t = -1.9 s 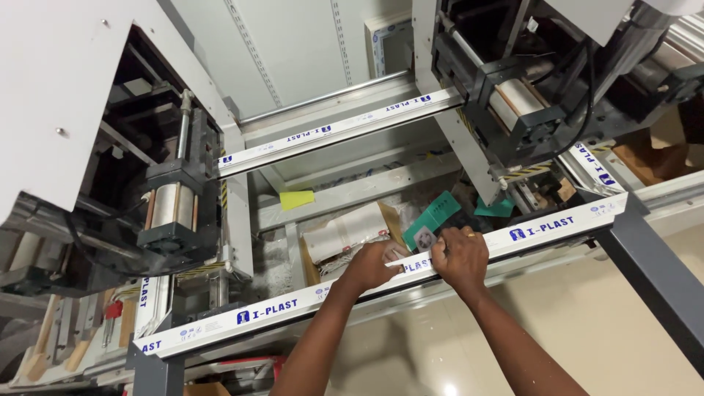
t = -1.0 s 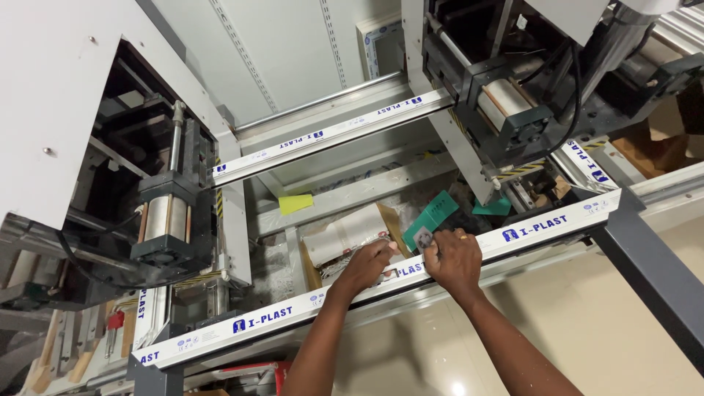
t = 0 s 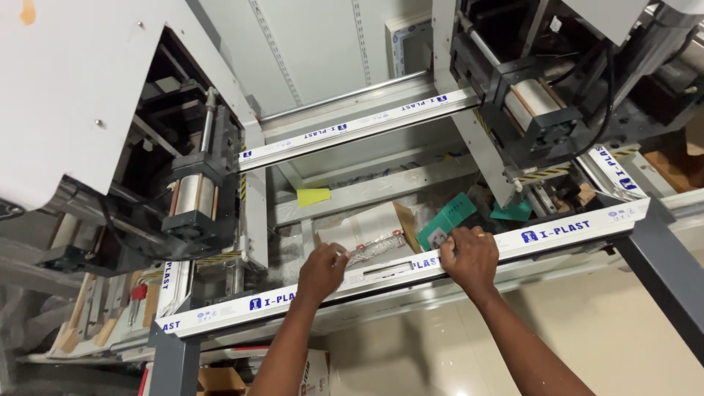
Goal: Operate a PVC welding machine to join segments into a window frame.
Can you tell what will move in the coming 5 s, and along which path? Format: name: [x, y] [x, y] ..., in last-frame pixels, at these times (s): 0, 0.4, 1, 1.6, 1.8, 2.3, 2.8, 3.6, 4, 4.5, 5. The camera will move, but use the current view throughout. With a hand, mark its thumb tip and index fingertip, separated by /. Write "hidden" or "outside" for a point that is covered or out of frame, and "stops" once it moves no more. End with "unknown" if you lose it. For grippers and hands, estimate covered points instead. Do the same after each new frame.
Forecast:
right hand: [452, 240]/[453, 243] [452, 241]/[453, 244] [450, 243]/[452, 240] [465, 240]/[469, 247] [465, 237]/[470, 243] [458, 252]/[460, 252] [456, 252]/[457, 255] stops

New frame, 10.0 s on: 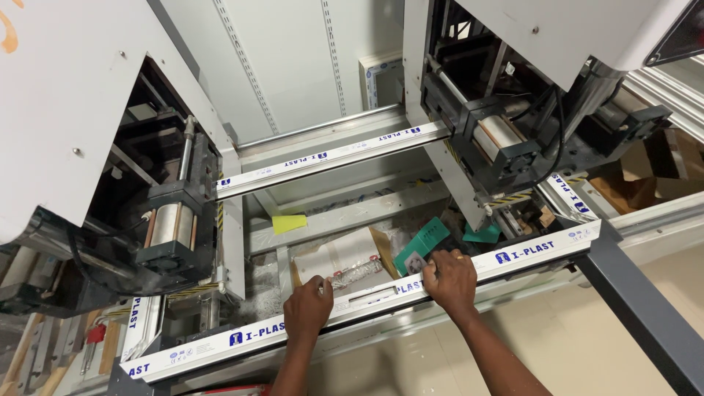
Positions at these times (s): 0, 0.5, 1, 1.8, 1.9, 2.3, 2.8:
straight white PVC profile with slot: [373, 294] [372, 294] [372, 295] [373, 297] [374, 298] [376, 301] [380, 306]
right hand: [432, 264]/[435, 267] [433, 264]/[435, 267] [432, 265]/[434, 267] [432, 264]/[434, 268] [432, 265]/[434, 268] [433, 266]/[436, 268] [423, 275]/[432, 275]

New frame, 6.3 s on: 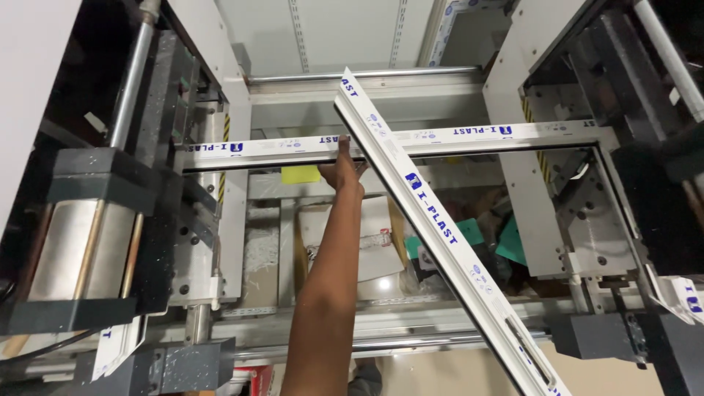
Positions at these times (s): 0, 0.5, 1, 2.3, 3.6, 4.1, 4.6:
straight white PVC profile with slot: hidden hidden hidden [420, 134] [372, 119] stops
U-shaped white PVC frame: [391, 141] [383, 162] [402, 283] hidden hidden hidden hidden
left hand: [346, 135]/[330, 152] [337, 169]/[316, 169] [346, 276]/[332, 272] unknown

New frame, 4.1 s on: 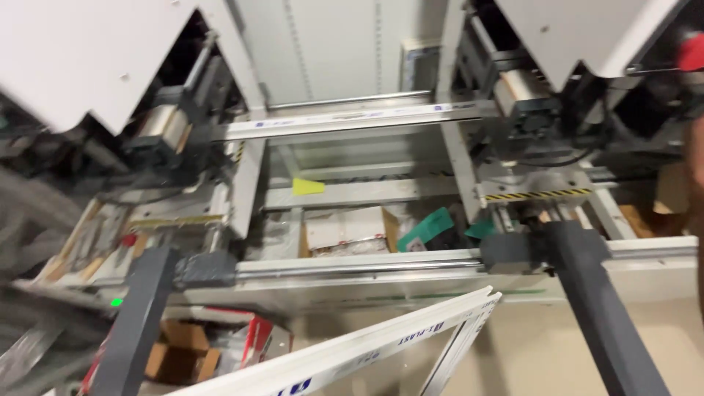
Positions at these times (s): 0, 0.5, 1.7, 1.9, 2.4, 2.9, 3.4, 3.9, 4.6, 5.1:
U-shaped white PVC frame: hidden [145, 381] [297, 364] outside outside [414, 388] [386, 324] [368, 275] [365, 241] [339, 243]
right hand: [647, 142]/[680, 102] [463, 314]/[467, 242] outside outside outside [435, 362]/[436, 361] [416, 323]/[414, 321] unknown

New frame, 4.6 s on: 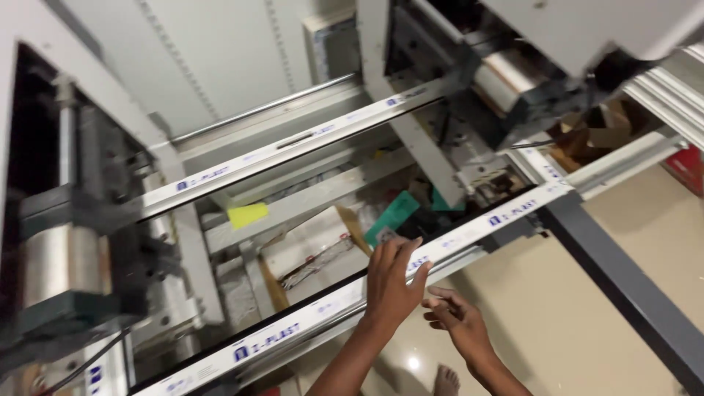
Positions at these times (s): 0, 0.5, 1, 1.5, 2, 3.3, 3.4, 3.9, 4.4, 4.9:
U-shaped white PVC frame: [352, 297] [320, 305] [318, 301] [321, 308] [329, 301] [326, 295] [340, 288] [385, 272] [391, 279] [360, 303]
left hand: [425, 264]/[417, 240] [468, 244]/[461, 229] [468, 238]/[463, 229] [463, 242]/[460, 233] [461, 238]/[460, 227] [462, 227]/[460, 219] [456, 233]/[454, 224] [244, 389]/[195, 391] outside/[189, 375] [241, 395]/[197, 364]
right hand: [431, 304]/[428, 291] [543, 250]/[541, 259] [507, 179]/[514, 188] [651, 72]/outside [518, 195]/[526, 204] [481, 217]/[493, 228] [466, 244]/[482, 253] [358, 383]/[370, 378] outside outside

